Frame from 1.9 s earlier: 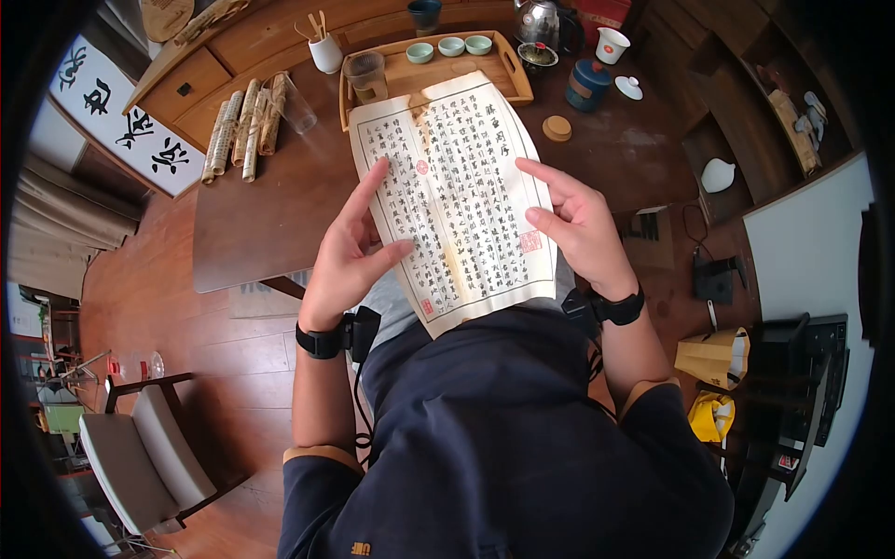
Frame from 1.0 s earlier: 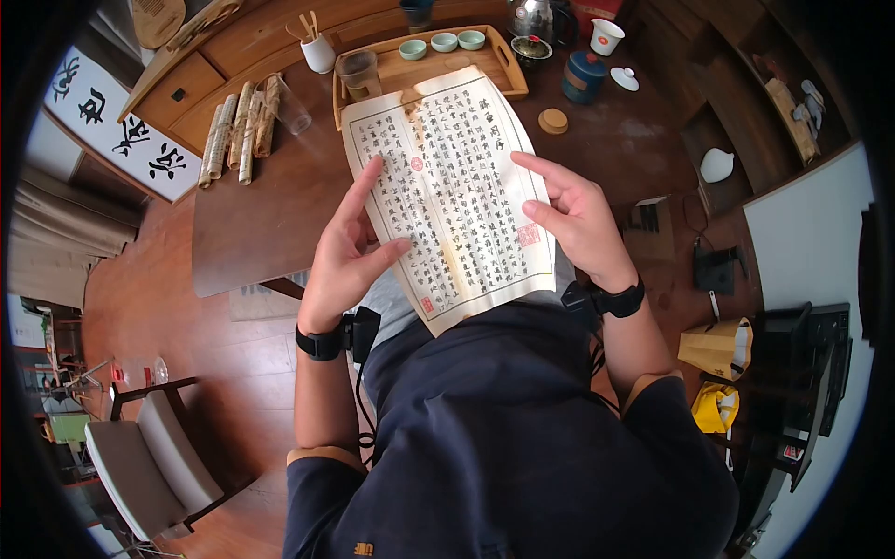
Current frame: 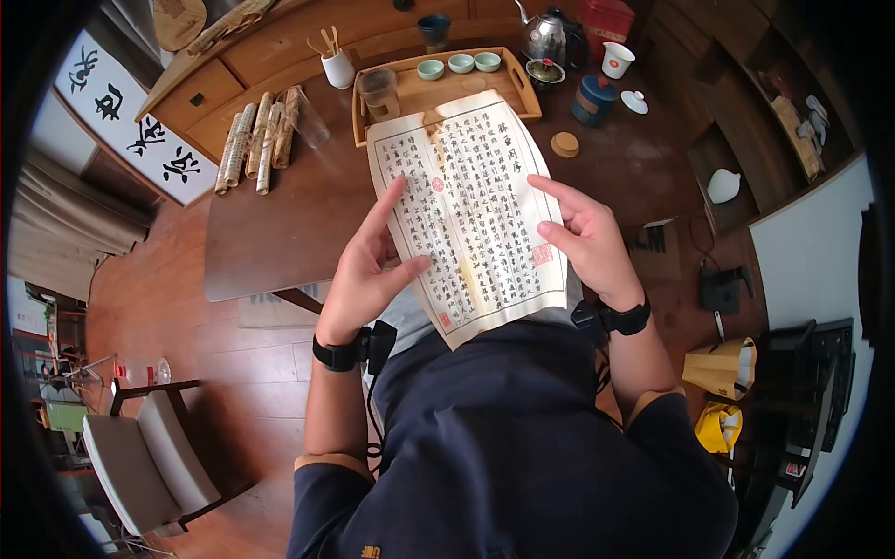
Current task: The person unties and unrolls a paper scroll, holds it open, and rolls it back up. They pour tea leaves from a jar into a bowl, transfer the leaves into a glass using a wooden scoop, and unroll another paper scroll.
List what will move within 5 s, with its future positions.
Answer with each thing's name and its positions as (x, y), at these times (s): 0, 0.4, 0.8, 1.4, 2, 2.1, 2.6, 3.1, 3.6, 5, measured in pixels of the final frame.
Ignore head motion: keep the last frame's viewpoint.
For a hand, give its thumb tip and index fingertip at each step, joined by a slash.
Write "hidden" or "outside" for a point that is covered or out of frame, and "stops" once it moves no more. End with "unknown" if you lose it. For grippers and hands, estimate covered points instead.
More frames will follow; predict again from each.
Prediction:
left hand: (429, 262)/(398, 179) (429, 266)/(401, 180) (429, 266)/(401, 181) (427, 261)/(401, 182) (423, 257)/(397, 178) (422, 257)/(398, 178) (425, 257)/(411, 192) stops

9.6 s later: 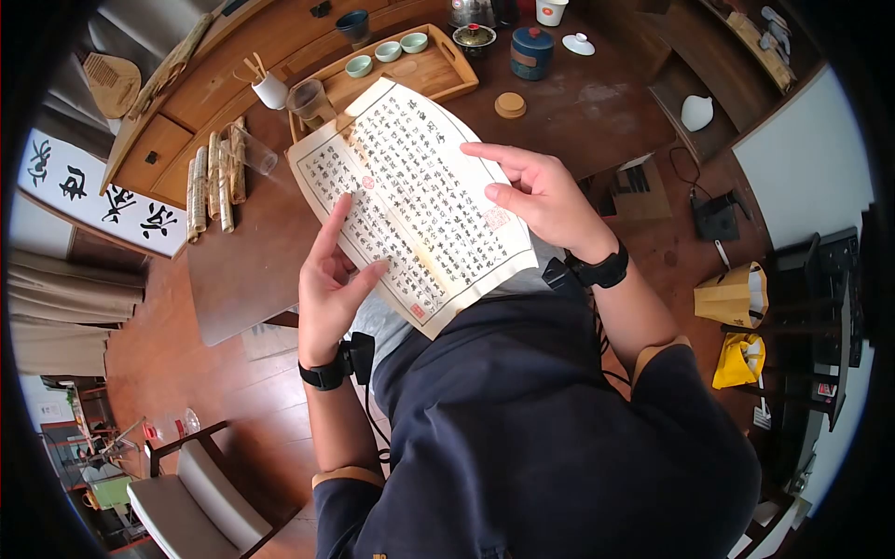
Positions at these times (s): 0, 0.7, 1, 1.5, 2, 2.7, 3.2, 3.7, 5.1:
left hand: (384, 261)/(346, 197) (376, 265)/(342, 201) (374, 265)/(339, 201) (370, 259)/(338, 200) stops

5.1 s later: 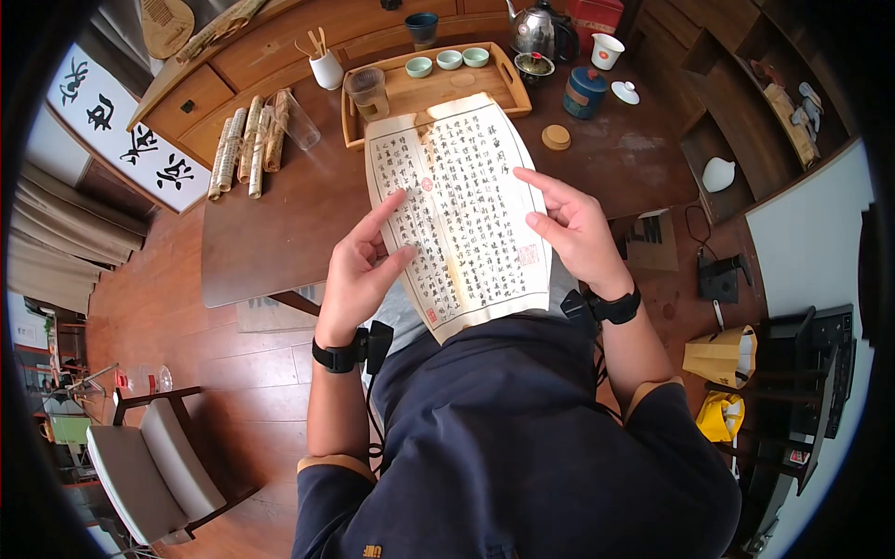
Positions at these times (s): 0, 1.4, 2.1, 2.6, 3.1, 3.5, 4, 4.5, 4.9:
calligraphy paper scroll: (459, 215) (459, 215) (459, 216) (455, 218) (451, 218) (436, 223) (397, 232) (259, 231) (247, 204)
left hand: (415, 253)/(400, 196) (416, 252)/(403, 197) (417, 251)/(404, 195) (416, 252)/(403, 196) (415, 251)/(403, 196) (413, 247)/(400, 198) (408, 254)/(383, 197) (266, 227)/(234, 204) (258, 236)/(236, 217)

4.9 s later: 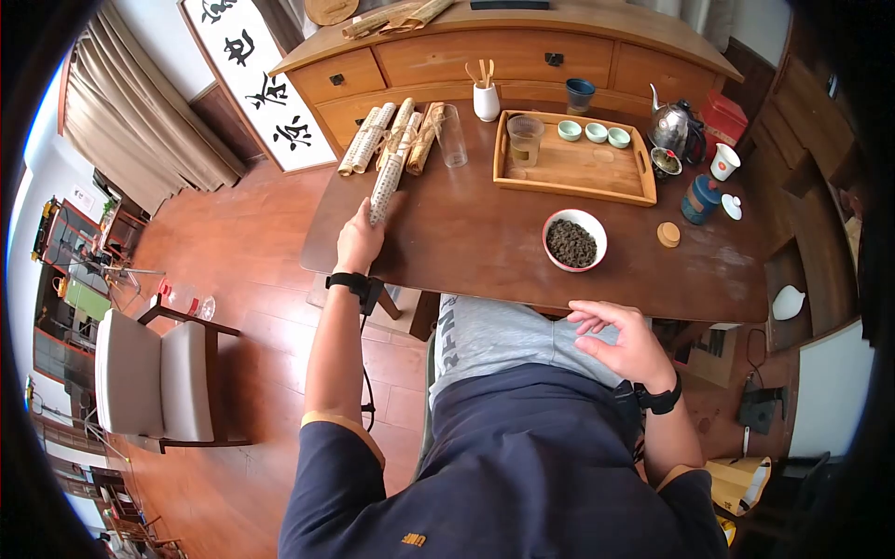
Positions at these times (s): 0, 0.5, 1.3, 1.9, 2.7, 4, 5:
calligraphy paper scroll: (383, 193) (387, 210) (374, 211) stops
left hand: (383, 225)/(366, 199) (390, 239)/(370, 206) (409, 213)/(400, 183) (519, 166)/(512, 167) (547, 156)/(544, 153) (474, 161)/(474, 152) (504, 210)/(511, 211)
right hand: (578, 344)/(574, 303) (588, 339)/(585, 301) (602, 324)/(600, 292) (630, 276)/(628, 260) (630, 254)/(628, 243) (611, 247)/(610, 232) (593, 226)/(581, 232)

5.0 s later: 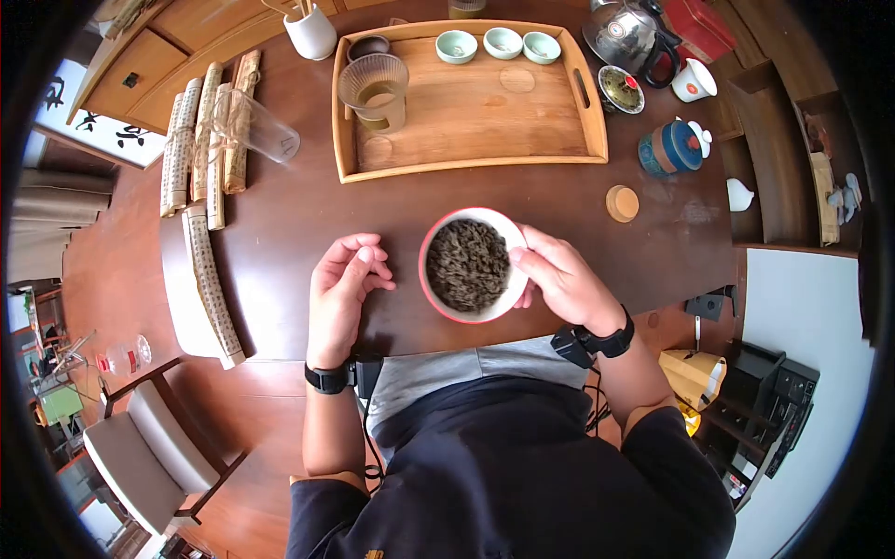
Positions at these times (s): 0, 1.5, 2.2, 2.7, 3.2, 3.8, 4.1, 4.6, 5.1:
red-rimmed white bowl of tea leaves: (474, 264) (475, 396) (480, 413) (476, 415) (478, 414) (505, 417) (504, 429) (516, 417) (477, 249)
right hand: (514, 250)/(494, 252) (571, 326)/(521, 234) (544, 399)/(537, 305) (564, 370)/(544, 312) (553, 388)/(515, 308) (562, 406)/(554, 305) (610, 428)/(564, 301) (627, 430)/(562, 297) (512, 237)/(489, 218)

